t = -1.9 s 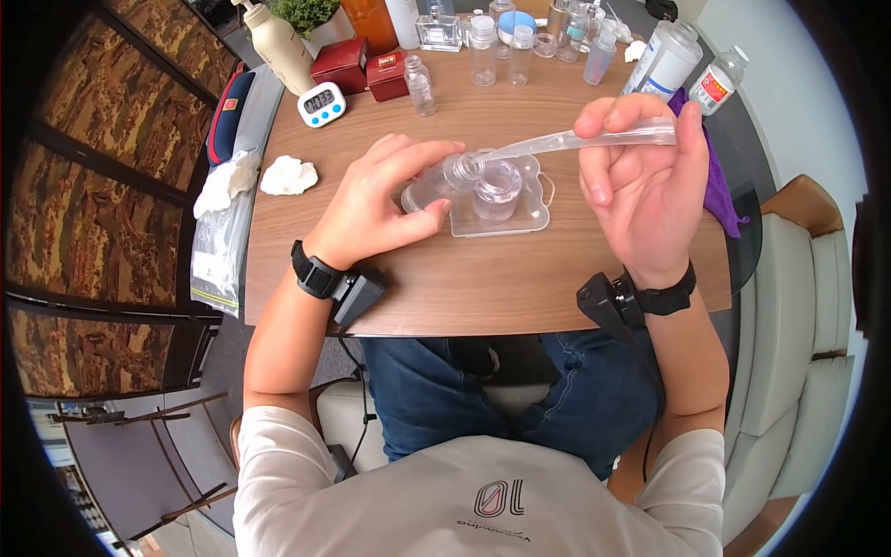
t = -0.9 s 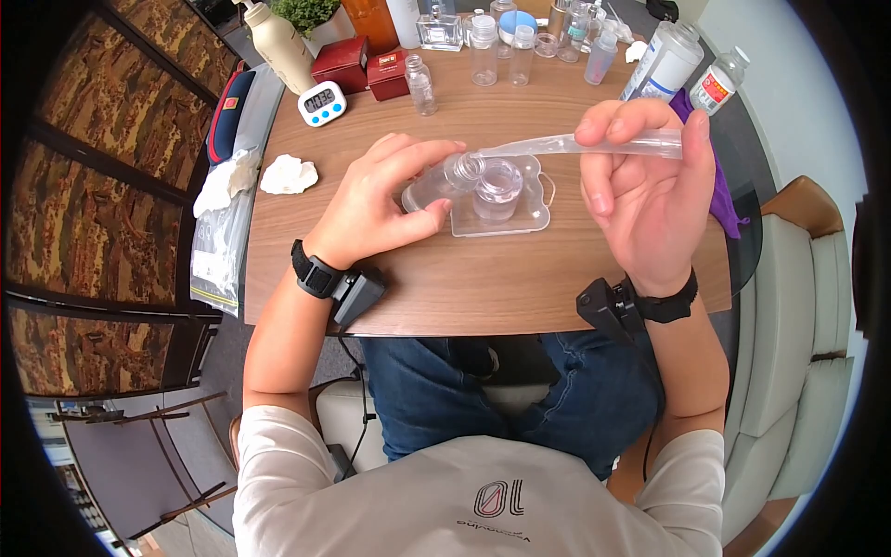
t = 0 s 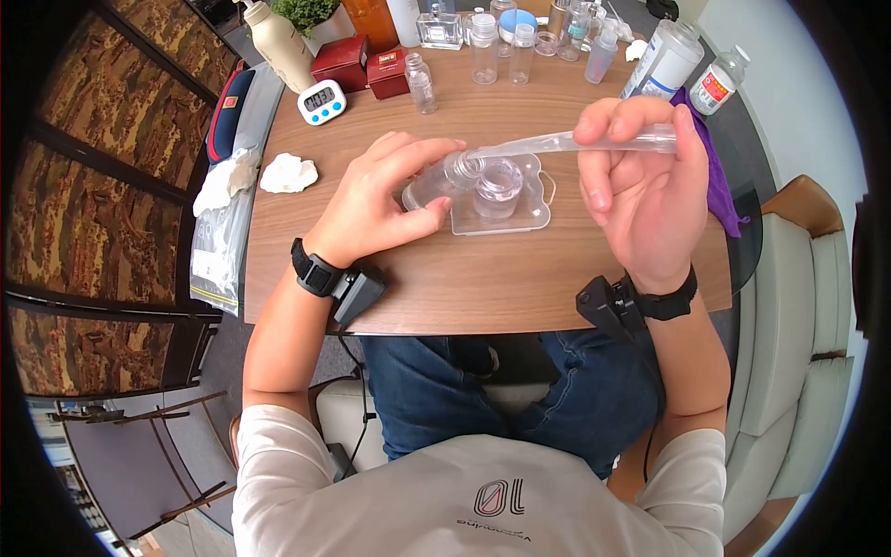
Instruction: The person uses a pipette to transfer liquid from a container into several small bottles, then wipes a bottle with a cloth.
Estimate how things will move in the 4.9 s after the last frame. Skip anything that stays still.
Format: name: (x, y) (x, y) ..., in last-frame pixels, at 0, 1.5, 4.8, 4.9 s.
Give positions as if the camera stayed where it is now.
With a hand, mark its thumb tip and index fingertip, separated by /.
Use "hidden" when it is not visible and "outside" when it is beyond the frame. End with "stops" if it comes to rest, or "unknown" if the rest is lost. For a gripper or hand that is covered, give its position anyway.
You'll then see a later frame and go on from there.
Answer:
clear plastic pipette: (575, 141) (521, 162) (586, 152) (537, 159)
right hand: (691, 110)/(624, 131) (563, 111)/(511, 149) (683, 114)/(618, 127) (604, 108)/(540, 139)

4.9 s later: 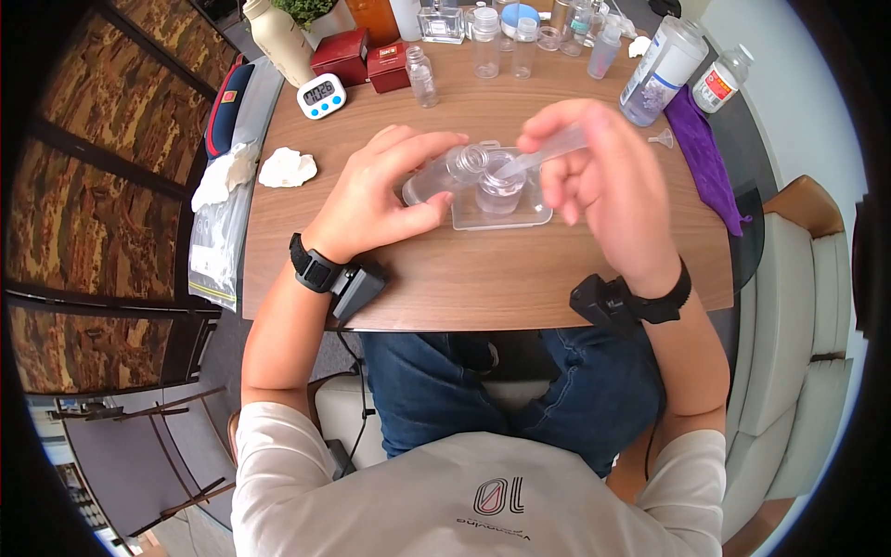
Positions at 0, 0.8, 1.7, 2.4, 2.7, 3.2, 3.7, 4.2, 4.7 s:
clear plastic pipette: (540, 153) (523, 158) (589, 132) (583, 132) (582, 132) (580, 134) (587, 137) (523, 160) (524, 158)
right hand: (609, 102)/(544, 133) (564, 113)/(510, 139) (698, 107)/(628, 96) (704, 107)/(622, 105) (708, 109)/(623, 105) (702, 109)/(620, 106) (698, 114)/(643, 122) (570, 111)/(515, 134) (574, 105)/(511, 138)

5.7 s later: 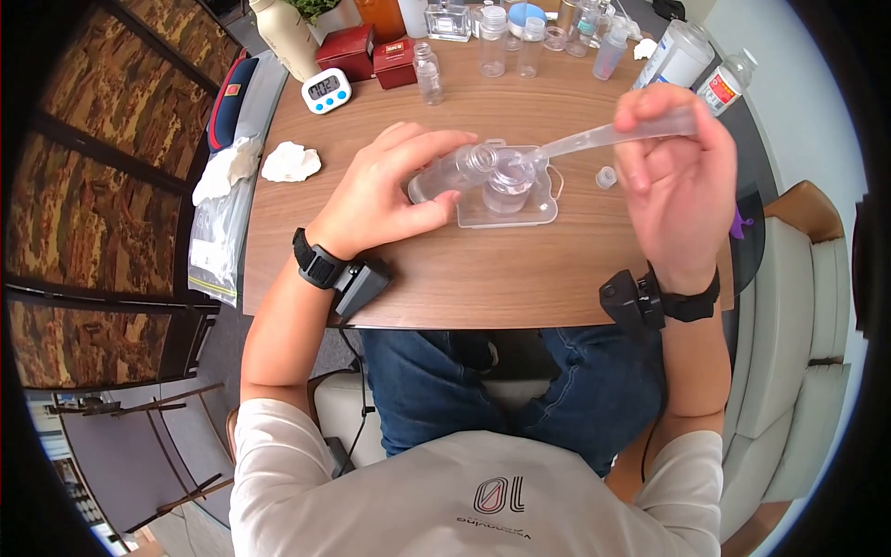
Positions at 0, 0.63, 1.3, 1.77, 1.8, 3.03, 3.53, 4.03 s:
clear plastic pipette: (610, 134) (592, 130) (594, 131) (593, 133) (593, 133) (535, 153) stops
right hand: (697, 106)/(639, 108) (716, 111)/(638, 103) (720, 113)/(640, 108) (718, 117)/(634, 113) (718, 117)/(634, 113) (596, 99)/(518, 126) (595, 99)/(518, 126) (582, 105)/(516, 125)

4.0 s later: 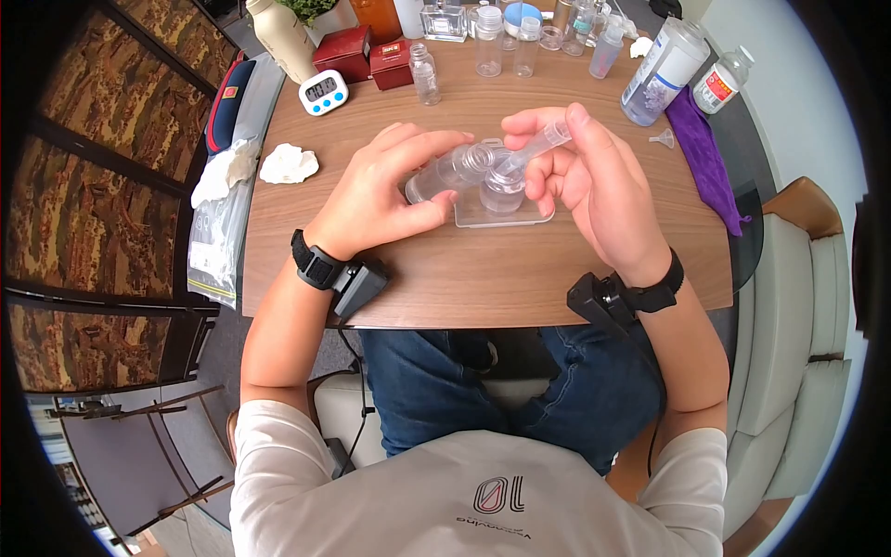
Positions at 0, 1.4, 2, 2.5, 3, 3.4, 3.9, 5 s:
clear plastic pipette: (529, 153) (589, 130) (589, 132) (585, 133) (577, 136) (581, 133) (578, 135) (571, 140)
right hand: (577, 104)/(511, 124) (717, 115)/(620, 93) (717, 116)/(618, 95) (712, 118)/(612, 98) (699, 112)/(607, 106) (693, 107)/(614, 104) unknown

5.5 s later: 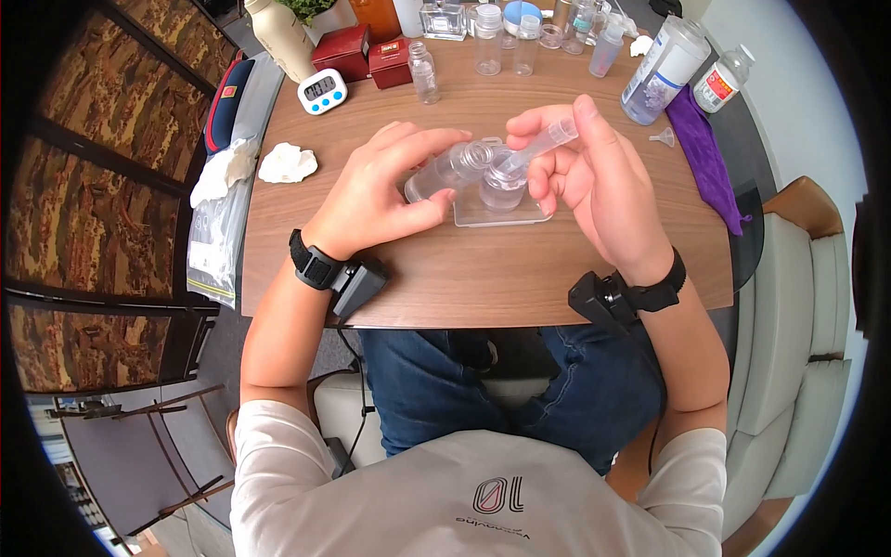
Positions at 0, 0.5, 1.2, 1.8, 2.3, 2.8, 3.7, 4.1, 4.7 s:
clear plastic pipette: (533, 150) (532, 150) (602, 127) (589, 128) (586, 130) (584, 131) (600, 135) (541, 149) (534, 151)
right hand: (588, 96)/(519, 128) (573, 107)/(516, 127) (720, 110)/(644, 85) (710, 108)/(617, 91) (708, 107)/(614, 92) (703, 108)/(614, 96) (711, 117)/(645, 123) (605, 94)/(534, 128) (588, 96)/(519, 129)

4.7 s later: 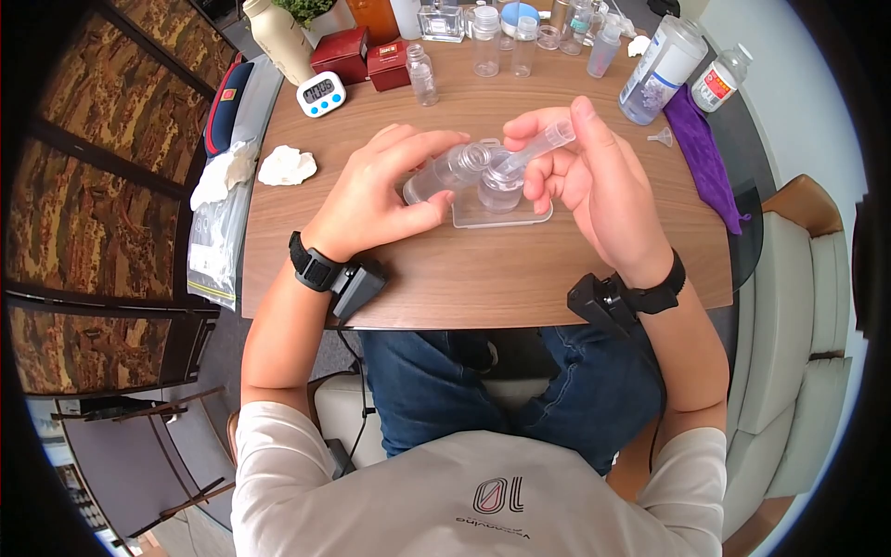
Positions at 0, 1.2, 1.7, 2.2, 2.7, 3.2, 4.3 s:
clear plastic pipette: (530, 152) (613, 126) (589, 131) (589, 133) (589, 134) (588, 136) (529, 155)
right hand: (584, 97)/(515, 130) (727, 116)/(665, 91) (713, 114)/(624, 94) unknown

